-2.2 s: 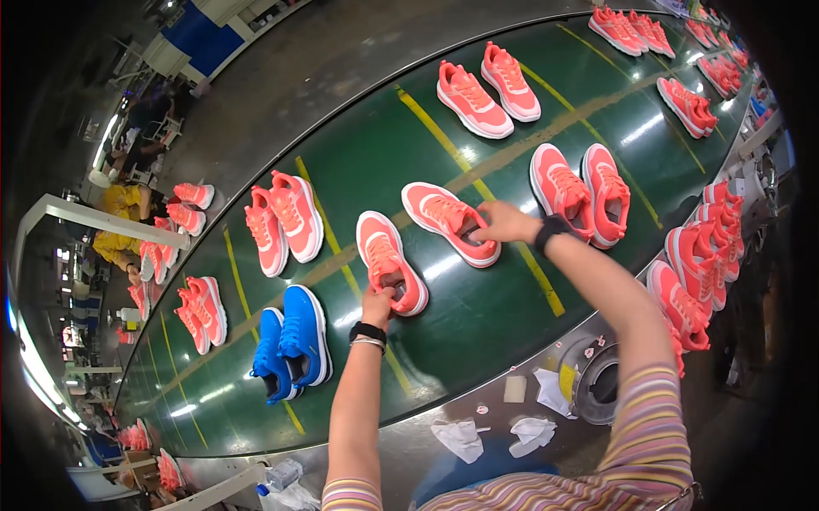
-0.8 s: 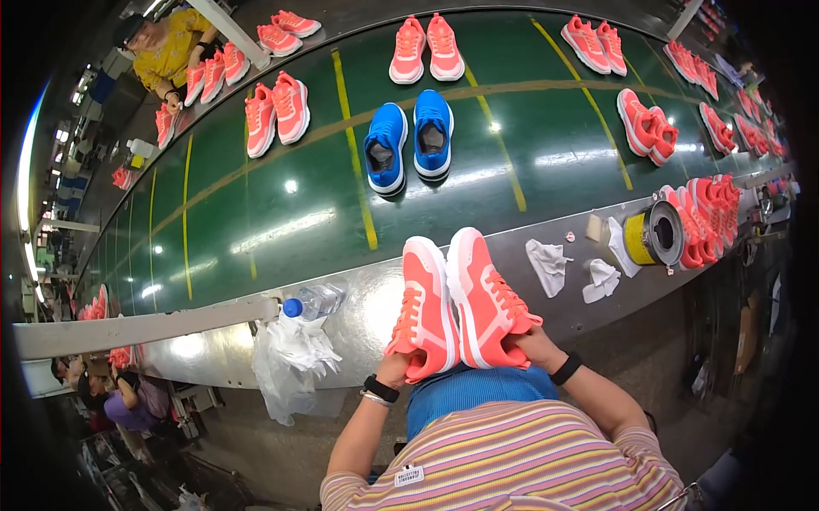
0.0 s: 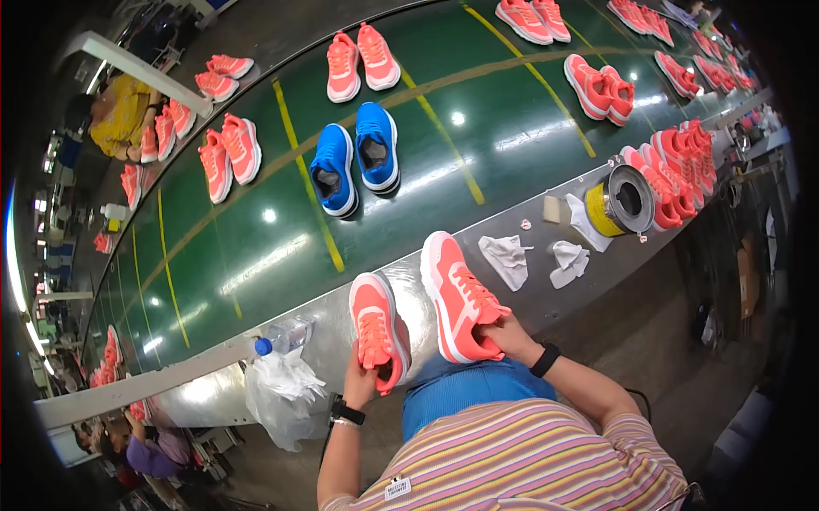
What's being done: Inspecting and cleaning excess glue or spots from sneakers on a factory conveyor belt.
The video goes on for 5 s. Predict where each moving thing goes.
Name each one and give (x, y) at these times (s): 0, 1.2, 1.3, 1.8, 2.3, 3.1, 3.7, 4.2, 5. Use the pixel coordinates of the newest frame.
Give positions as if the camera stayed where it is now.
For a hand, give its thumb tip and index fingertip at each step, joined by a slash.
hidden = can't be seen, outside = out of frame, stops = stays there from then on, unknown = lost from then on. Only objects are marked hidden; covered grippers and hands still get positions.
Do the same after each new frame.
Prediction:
coral sneaker with white sole: (461, 298) (443, 318) (442, 318) (440, 321) (464, 335) (464, 342) (435, 356) (439, 406) (445, 410)
white wiping cloth: (504, 259) (595, 246) (624, 228) (615, 206) (505, 276) (463, 308) (486, 267) (482, 355) (498, 352)
left hand: (375, 364)/(358, 338) (444, 330)/(410, 312) (444, 331)/(411, 312) (440, 338)/(406, 319) (453, 347)/(445, 328) (457, 352)/(449, 328) (421, 338)/(435, 340) (448, 376)/(450, 387) (452, 387)/(455, 393)
right hand: (480, 328)/(471, 307) (597, 235)/(596, 231) (618, 224)/(622, 221) (616, 208)/(615, 206) (499, 272)/(500, 265) (457, 312)/(455, 304) (478, 272)/(472, 264) (484, 368)/(474, 361) (496, 372)/(489, 363)

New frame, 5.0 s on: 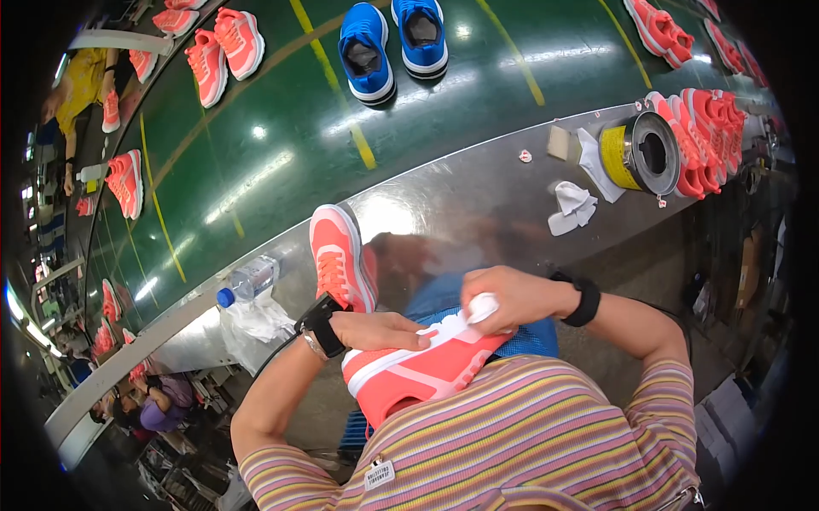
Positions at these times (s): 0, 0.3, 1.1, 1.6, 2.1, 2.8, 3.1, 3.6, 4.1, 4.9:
coral sneaker with white sole: (420, 365) (422, 366) (425, 356) (426, 368) (433, 361) (430, 362) (431, 363) (435, 362) stops
white wiping cloth: (481, 308) (489, 306) (510, 301) (454, 331) (511, 303) (502, 310) (484, 316) (500, 310) (480, 318) (507, 308)
left hand: (427, 344)/(434, 343) (427, 347)/(431, 344) (402, 343)/(417, 333) (398, 366)/(418, 330) (386, 373)/(406, 332) (389, 366)/(406, 330) (390, 366)/(408, 333) (391, 366)/(410, 335) stops
right hand: (477, 331)/(470, 318) (486, 332)/(479, 319) (499, 322)/(495, 312) (441, 357)/(439, 342) (498, 323)/(503, 306) (496, 328)/(484, 320) (484, 335)/(472, 325) (493, 333)/(483, 321) (486, 336)/(473, 323) (502, 321)/(492, 316)

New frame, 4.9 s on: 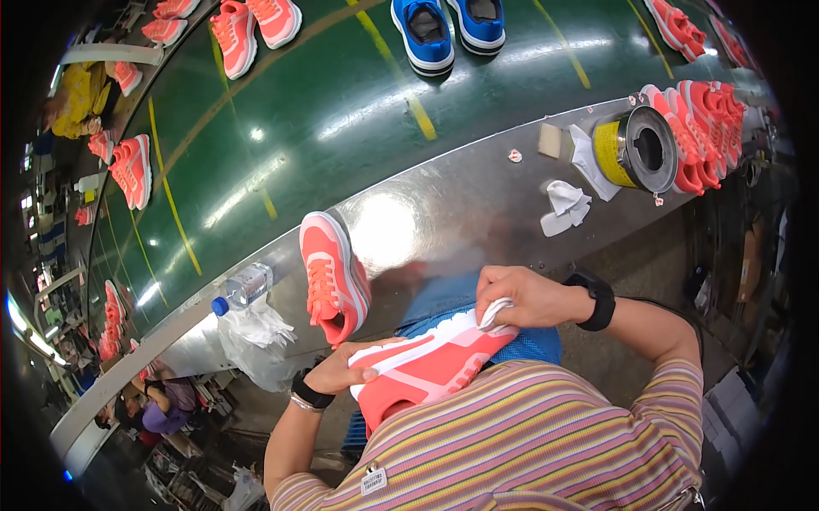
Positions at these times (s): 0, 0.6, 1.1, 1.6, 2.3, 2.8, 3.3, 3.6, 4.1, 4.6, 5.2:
coral sneaker with white sole: (333, 277) (333, 277) (333, 277) (333, 277) (333, 277) (333, 277) (333, 277) (333, 277) (333, 277) (350, 267) (307, 262)
coral sneaker with white sole: (430, 365) (430, 374) (430, 370) (430, 367) (425, 368) (430, 364) (425, 364) (435, 294) (402, 245) (416, 237) (464, 196)
white wiping cloth: (495, 313) (460, 342) (472, 324) (488, 312) (487, 305) (516, 293) (479, 300) (544, 197) (490, 196) stops
left hand: (377, 372)/(400, 344) (390, 382)/(410, 349) (387, 383)/(408, 348) (385, 383)/(405, 348) (378, 387)/(399, 349) (380, 389)/(399, 350) (383, 385)/(402, 345) (386, 330)/(411, 303) (376, 336)/(374, 318) (351, 295)/(354, 278) (333, 287)/(338, 271)
right hand: (491, 326)/(480, 321) (468, 349)/(458, 346) (472, 343)/(461, 335) (488, 332)/(476, 319) (486, 330)/(478, 316) (512, 313)/(507, 300) (479, 312)/(475, 304) (527, 203)/(523, 195) (473, 258)/(474, 208) (440, 271)/(430, 252) (434, 254)/(451, 203)

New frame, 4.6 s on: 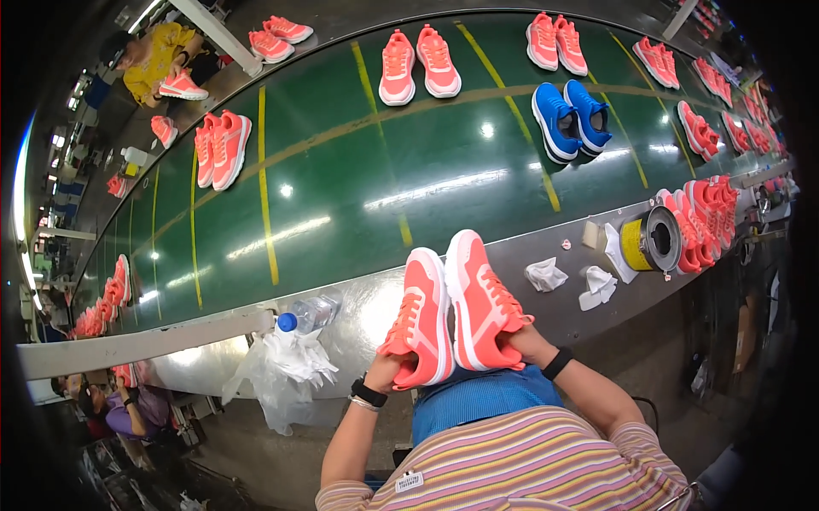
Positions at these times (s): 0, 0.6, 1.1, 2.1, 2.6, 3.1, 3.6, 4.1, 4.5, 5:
coral sneaker with white sole: (421, 319) (388, 305) (406, 319) (405, 321) (404, 321) (411, 317) (415, 319) (407, 324) (404, 320) (393, 306)
coral sneaker with white sole: (484, 301) (546, 261) (473, 310) (474, 313) (475, 310) (466, 305) (465, 306) (466, 308) (481, 294) (481, 290)
left hand: (411, 347)/(413, 334) (401, 335)/(406, 323) (398, 349)/(400, 332) (396, 348)/(402, 336) (399, 353)/(379, 316) (417, 353)/(376, 321) (425, 359)/(381, 323) (391, 334)/(393, 323) (374, 320)/(393, 317) (361, 302)/(382, 293)
right hand: (494, 335)/(486, 319) (509, 310)/(526, 271) (494, 329)/(488, 297) (495, 318)/(478, 311) (491, 329)/(495, 287) (485, 338)/(503, 289) (480, 331)/(491, 292) (483, 314)/(482, 289) (507, 288)/(497, 278) (513, 269)/(491, 268)

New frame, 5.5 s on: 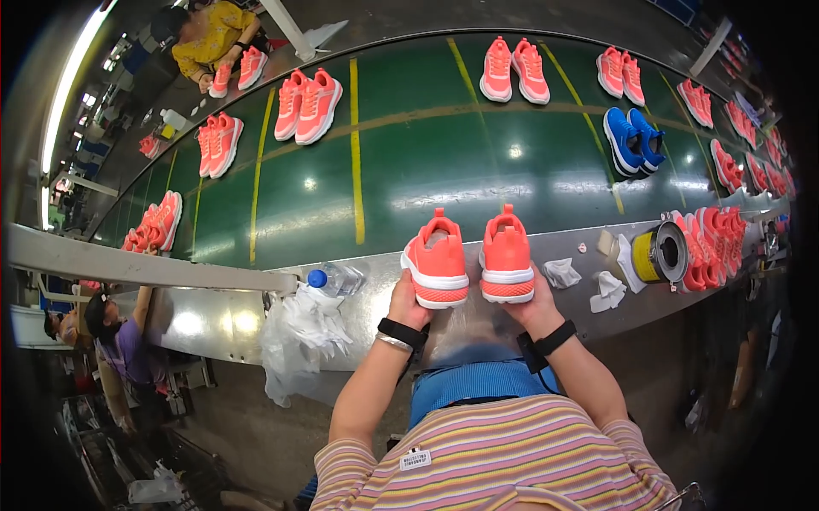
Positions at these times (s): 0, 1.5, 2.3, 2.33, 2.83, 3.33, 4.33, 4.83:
coral sneaker with white sole: (436, 261) (452, 360) (455, 401) (453, 401) (451, 405) (453, 407) stops
coral sneaker with white sole: (505, 257) (510, 290) stops
white wiping cloth: (561, 272) (549, 290) (542, 350) (547, 353) (539, 353) (553, 360) (551, 362) (560, 368)
left hand: (407, 264)/(427, 255) (436, 324)/(447, 342) (455, 368)/(455, 387) (453, 368)/(455, 387) (451, 370)/(451, 391) (452, 375)/(453, 393) (451, 381)/(454, 397) (440, 390)/(448, 402)
right hand: (526, 255)/(505, 248) (549, 289)/(541, 283) (527, 365)/(523, 360) (529, 367)/(526, 362) (521, 369)/(520, 365) (524, 373)/(528, 369) (525, 375)/(528, 372) (541, 370)/(542, 365)

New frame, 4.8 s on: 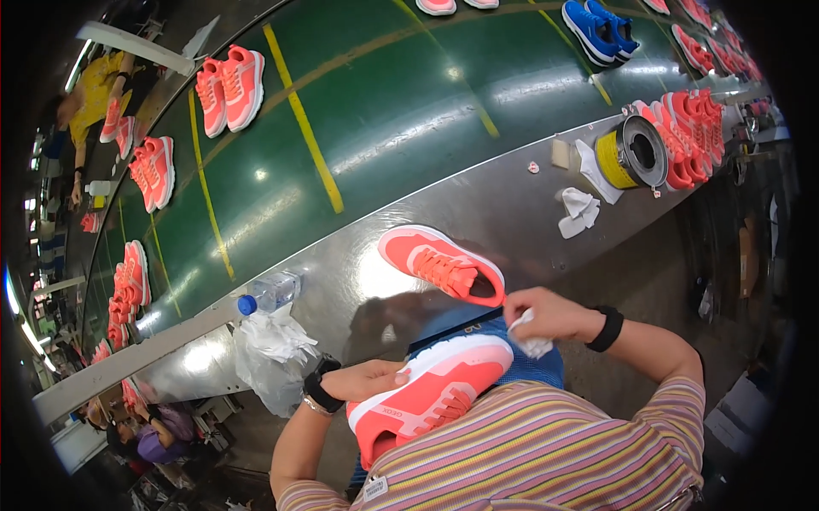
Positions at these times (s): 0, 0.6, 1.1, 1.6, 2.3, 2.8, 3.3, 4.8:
coral sneaker with white sole: (429, 393) (374, 324) (411, 258) stops
coral sneaker with white sole: (440, 264) (453, 262) (550, 229) (543, 210) (492, 225) (497, 233) (483, 211) (455, 207)
white wiping cloth: (530, 335) (544, 229) stops
left hand: (405, 379)/(423, 383) (351, 346)/(384, 320) (390, 275)/(409, 256) (494, 271)/(441, 234) (462, 268)/(461, 251) (464, 270)/(460, 253) (454, 259)/(444, 242) (453, 246)/(454, 251)
right hand: (514, 330)/(515, 323) (487, 263)/(469, 248) (552, 241)/(532, 229) (541, 242)/(529, 211) (538, 233)/(534, 221) (514, 272)/(509, 218) (509, 247)/(501, 208) (477, 234)/(481, 232)

